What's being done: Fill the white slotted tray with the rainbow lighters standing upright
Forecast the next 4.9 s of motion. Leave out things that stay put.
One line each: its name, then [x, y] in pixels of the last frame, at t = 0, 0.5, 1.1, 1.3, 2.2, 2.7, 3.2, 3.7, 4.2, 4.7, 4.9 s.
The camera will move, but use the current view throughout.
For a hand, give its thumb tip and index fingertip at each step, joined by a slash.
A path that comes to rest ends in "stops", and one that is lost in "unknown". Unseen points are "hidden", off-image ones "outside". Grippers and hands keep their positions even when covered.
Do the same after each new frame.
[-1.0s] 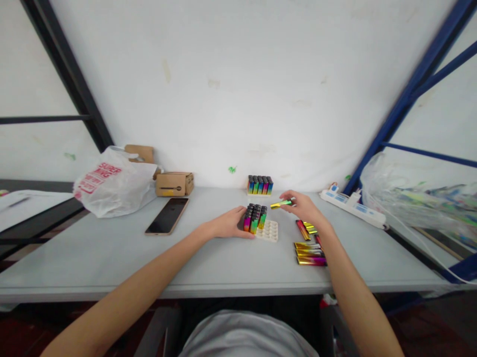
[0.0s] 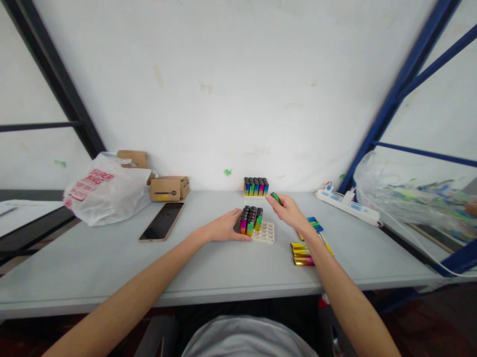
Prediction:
green and gold lighter: [277, 198] [275, 201] [270, 201] [270, 202] [258, 227] stops
blue and gold lighter: [311, 220] [311, 220] [311, 220] [311, 220] [311, 220] [311, 220] [311, 220] [297, 219] [293, 215] [297, 203] [297, 200]
right hand: [265, 196]/[277, 207] [265, 198]/[275, 208] [261, 200]/[263, 205] [262, 202]/[262, 207] [256, 223]/[262, 218] [258, 226]/[265, 220] [298, 207]/[297, 206] [306, 224]/[307, 220] [300, 221]/[302, 218] [297, 198]/[297, 196] [298, 191]/[293, 190]

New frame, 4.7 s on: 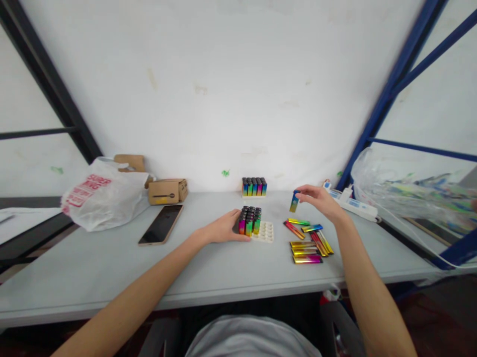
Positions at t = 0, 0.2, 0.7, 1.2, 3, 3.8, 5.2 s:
blue and gold lighter: [294, 201] [294, 199] [281, 198] [273, 205] [256, 229] stops
silver and gold lighter: [302, 244] [302, 244] [302, 244] [302, 244] [302, 244] [302, 244] [277, 200]
red and gold lighter: [294, 230] [294, 230] [294, 230] [294, 230] [294, 230] [294, 228] [285, 222]
right hand: [295, 196]/[295, 195] [295, 189]/[291, 189] [279, 182]/[275, 200] [269, 197]/[276, 212] [263, 209]/[270, 212] [294, 236]/[299, 232] [275, 192]/[278, 199]

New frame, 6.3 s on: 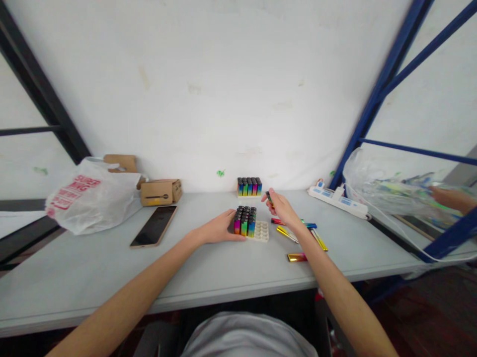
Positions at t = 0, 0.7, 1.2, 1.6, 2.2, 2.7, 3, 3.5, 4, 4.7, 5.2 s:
silver and gold lighter: [270, 200] [259, 216] [259, 216] [259, 216] [259, 216] [259, 216] [259, 216] [259, 216] hidden hidden hidden
silver and gold lighter: [287, 234] [287, 234] [287, 234] [286, 233] [271, 205] [275, 190] [274, 195] [271, 198] [259, 218] stops
right hand: [265, 191]/[263, 205] [259, 213]/[260, 210] [274, 218]/[274, 215] [291, 239]/[292, 237] [268, 202]/[268, 203] [267, 186]/[267, 195] [266, 192]/[277, 204] [264, 191]/[266, 201] [255, 213]/[261, 213] [263, 210]/[265, 207] [302, 224]/[300, 220]

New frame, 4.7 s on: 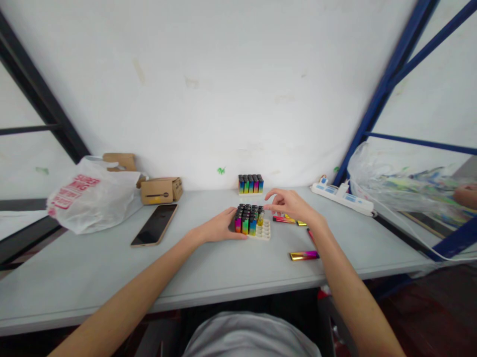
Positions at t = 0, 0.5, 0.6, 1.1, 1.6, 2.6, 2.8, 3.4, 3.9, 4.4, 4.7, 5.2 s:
green and gold lighter: [292, 217] [292, 217] [294, 216] [292, 205] [285, 193] [274, 195] [273, 197] [269, 201] [261, 220] stops
right hand: [264, 208]/[267, 204] [304, 221]/[303, 217] [302, 222]/[301, 220] [292, 202]/[292, 198] [279, 183]/[276, 183] [262, 192]/[267, 202] [265, 200]/[263, 199] [258, 201]/[261, 208] [258, 211]/[261, 209] [257, 212]/[257, 209] [258, 214]/[260, 211] [260, 218]/[262, 217]

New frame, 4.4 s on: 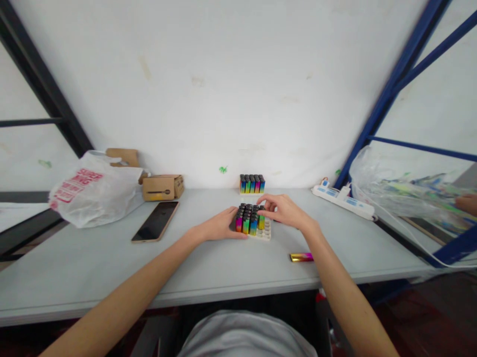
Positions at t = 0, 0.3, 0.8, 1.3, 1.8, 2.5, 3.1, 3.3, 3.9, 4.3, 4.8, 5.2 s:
silver and gold lighter: [324, 240] [324, 240] [324, 240] [324, 240] [324, 240] [324, 240] [324, 240] [324, 240] [301, 217] [292, 196] [290, 195] [286, 197]
red and gold lighter: [285, 220] [285, 220] [285, 220] [285, 220] [285, 220] [276, 214] [275, 221] stops
magenta and gold lighter: [303, 257] [303, 257] [303, 257] [303, 257] [303, 255] [291, 241] [283, 232] stops
blue and gold lighter: [311, 225] [311, 225] [311, 225] [311, 225] [311, 225] [288, 215] stops
right hand: [258, 212]/[258, 209] [258, 213]/[261, 211] [261, 218]/[263, 216] [276, 204]/[277, 202] [296, 252]/[293, 223] [278, 215]/[274, 214] [298, 199]/[297, 200] [301, 215]/[303, 212] [296, 216]/[293, 213] [287, 197]/[284, 193] [281, 196]/[294, 203] [276, 198]/[289, 204]

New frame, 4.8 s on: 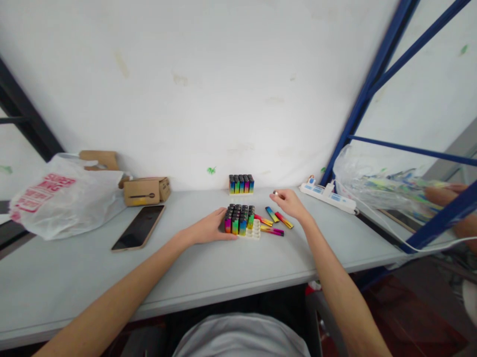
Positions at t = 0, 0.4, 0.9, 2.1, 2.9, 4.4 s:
silver and gold lighter: [277, 194] [274, 197] [263, 213] [251, 225] stops
red and gold lighter: [264, 220] [264, 220] [264, 220] [263, 220] [269, 191] [264, 195]
right hand: [270, 195]/[282, 202] [264, 198]/[277, 204] [262, 208]/[264, 214] [263, 221]/[263, 219] [264, 189]/[263, 197] [260, 198]/[260, 198]

